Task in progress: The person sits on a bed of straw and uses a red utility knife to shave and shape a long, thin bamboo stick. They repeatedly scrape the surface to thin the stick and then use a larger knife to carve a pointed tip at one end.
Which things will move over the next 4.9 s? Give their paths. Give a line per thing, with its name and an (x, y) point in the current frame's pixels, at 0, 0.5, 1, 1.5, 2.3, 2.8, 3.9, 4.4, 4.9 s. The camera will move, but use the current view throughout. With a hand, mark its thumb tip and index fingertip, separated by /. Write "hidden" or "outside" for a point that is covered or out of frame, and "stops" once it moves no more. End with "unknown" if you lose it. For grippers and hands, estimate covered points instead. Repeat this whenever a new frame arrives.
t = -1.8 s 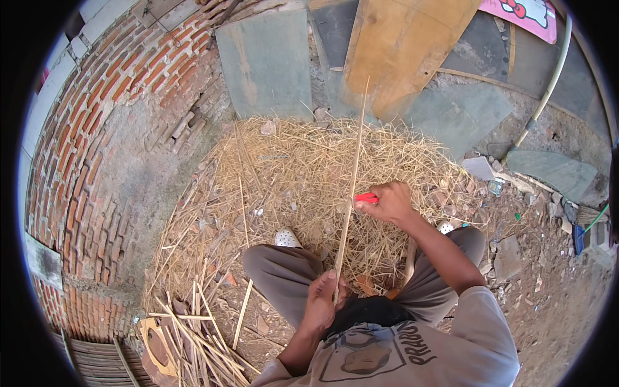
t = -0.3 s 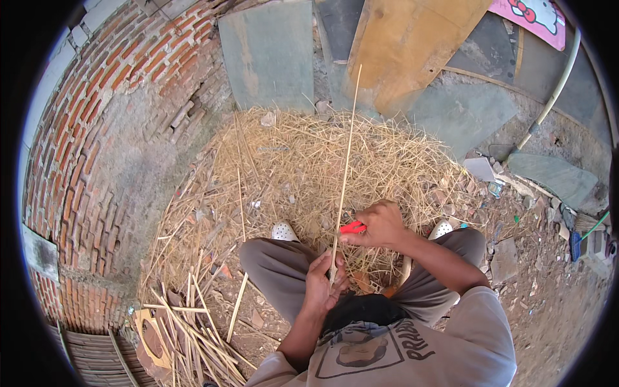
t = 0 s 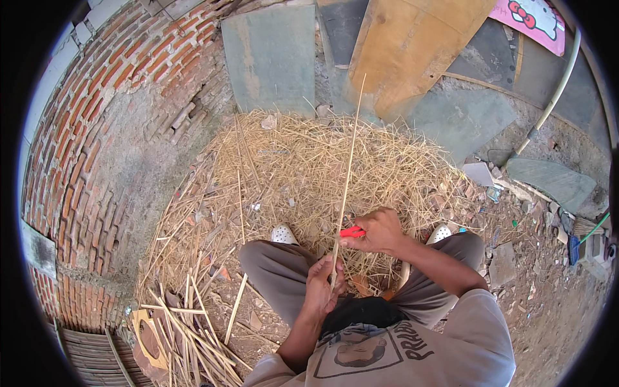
long thin bamboo strip: (348, 176) (350, 185) (354, 190) (368, 198) (370, 229) (331, 157) (385, 145) (393, 135) (399, 130)
red utility knife: (354, 232) (356, 225) (363, 213) (387, 175) (447, 141) (365, 206) (382, 177) (395, 162) (402, 156)
left hand: (327, 255)/(339, 266) (324, 266)/(337, 276) (326, 273)/(339, 285) (323, 294)/(335, 304) (269, 339)/(275, 340) (316, 239)/(328, 245) (333, 233)/(358, 242) (353, 241)/(365, 251) (314, 233)/(364, 235)
right hand: (341, 244)/(366, 233) (341, 242)/(366, 230) (350, 221)/(373, 214) (373, 176)/(391, 187) (441, 130)/(449, 150) (351, 218)/(375, 210) (362, 188)/(369, 197) (373, 174)/(381, 180) (380, 166)/(388, 174)

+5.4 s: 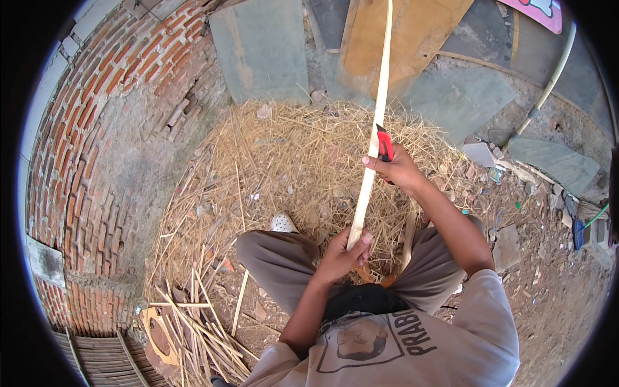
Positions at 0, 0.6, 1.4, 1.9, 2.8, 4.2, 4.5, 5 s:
long thin bamboo strip: (380, 108) (373, 116) (374, 117) (352, 127) (343, 140) (354, 160) (354, 165) (348, 162)
red utility knife: (385, 145) (379, 150) (382, 149) (361, 181) (353, 196) (364, 172) (366, 173) (356, 193)
left hand: (366, 236)/(370, 236) (369, 240)/(363, 249) (370, 237)/(365, 242) (348, 223)/(347, 233) (340, 229)/(334, 239) (340, 255)/(332, 259) (336, 269)/(330, 272) (328, 269)/(327, 278)
right hand: (362, 161)/(377, 167) (358, 165)/(368, 169) (358, 166)/(371, 171) (350, 194)/(372, 183) (340, 209)/(366, 196) (350, 177)/(376, 176) (352, 180)/(375, 177) (343, 205)/(368, 195)

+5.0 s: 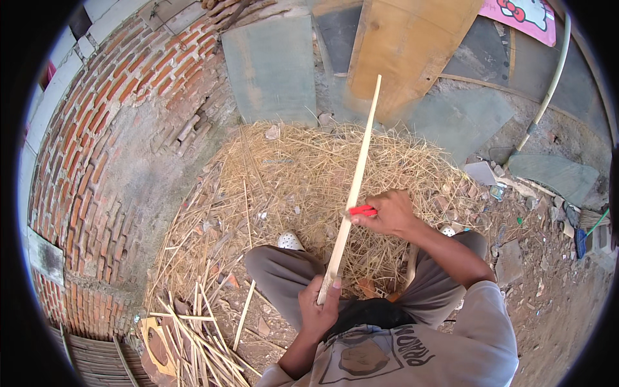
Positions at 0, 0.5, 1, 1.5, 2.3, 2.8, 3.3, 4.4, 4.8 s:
long thin bamboo strip: (357, 182) (366, 173) (350, 171) (351, 186) (351, 189) (357, 190) (360, 190) (392, 157) (402, 146)
red utility knife: (364, 211) (373, 191) (355, 231) (356, 223) (366, 203) (373, 187) (382, 180) (413, 146) (424, 138)
left hand: (337, 281)/(336, 290) (353, 260)/(347, 268) (343, 260)/(337, 264) (340, 262)/(335, 267) (340, 270)/(333, 275) (339, 279)/(335, 282) (342, 284)/(338, 285) (313, 267)/(352, 257) (298, 248)/(344, 232)
right hand: (351, 222)/(374, 214) (360, 199)/(384, 199) (343, 237)/(367, 229) (347, 226)/(369, 220) (356, 205)/(378, 204) (357, 199)/(377, 202) (363, 187)/(384, 197) (393, 156)/(398, 161) (402, 143)/(408, 148)

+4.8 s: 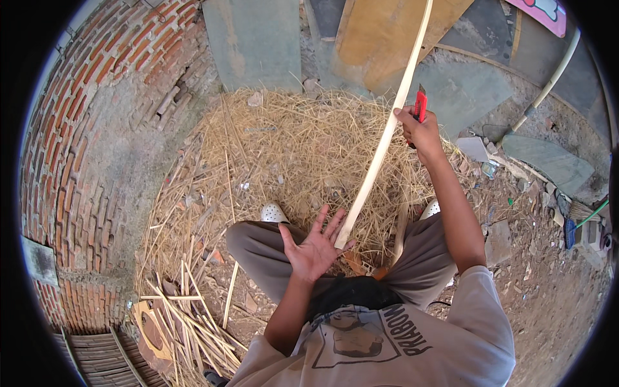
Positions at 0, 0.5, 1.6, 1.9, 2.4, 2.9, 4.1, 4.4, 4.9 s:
long thin bamboo strip: (396, 114) (419, 107) (417, 107) stops
red utility knife: (421, 107) (448, 99) stops
left hand: (280, 225)/(330, 206) (269, 232)/(323, 207) (329, 246)/(328, 206) (327, 245)/(327, 206) (329, 259)/(329, 209) (317, 250)/(338, 214) (295, 239)/(330, 212) (295, 241)/(330, 215) (319, 247)/(323, 209)
right hand: (396, 111)/(402, 117) (423, 100)/(424, 104) stops

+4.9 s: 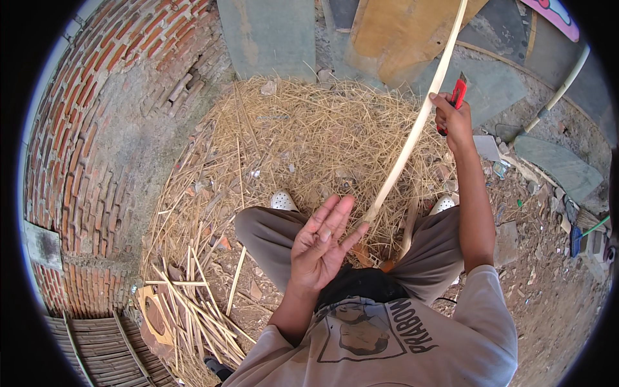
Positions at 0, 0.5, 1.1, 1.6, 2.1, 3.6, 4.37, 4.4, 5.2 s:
long thin bamboo strip: (428, 102) (428, 102) (427, 102) (426, 104) (425, 101) (356, 113) (332, 98) (333, 98) (369, 121)
red utility knife: (458, 94) (458, 94) (456, 95) (455, 95) (454, 97) (371, 153) (357, 179) (357, 179) (386, 130)
left hand: (329, 234)/(334, 196) (308, 226)/(328, 196) (306, 222)/(329, 193) (267, 223)/(322, 194) (262, 209)/(245, 204) (335, 194)/(347, 206) (341, 201)/(343, 195) (342, 202)/(344, 196) (354, 231)/(353, 237)

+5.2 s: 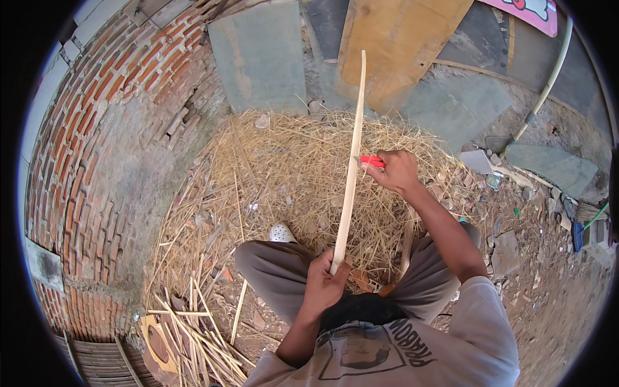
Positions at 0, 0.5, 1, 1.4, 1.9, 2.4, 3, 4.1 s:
long thin bamboo strip: (355, 155) (355, 162) (357, 169) (322, 142) (342, 142) (353, 154) (384, 170) (339, 149)
red utility knife: (373, 162) (379, 156) (390, 152) (347, 219) (365, 181) (366, 189) (411, 132) (355, 199)
left hand: (348, 260)/(347, 266) (346, 281)/(345, 284) (338, 286)/(335, 288) (323, 241)/(323, 237) (344, 247)/(343, 256) (344, 266)/(340, 272) (353, 297)/(351, 295) (340, 256)/(332, 260)
right hand: (359, 175)/(383, 172) (367, 160)/(389, 163) (376, 154)/(394, 162) (337, 235)/(357, 216) (350, 192)/(375, 184) (355, 193)/(380, 185) (395, 132)/(411, 144) (341, 214)/(366, 201)

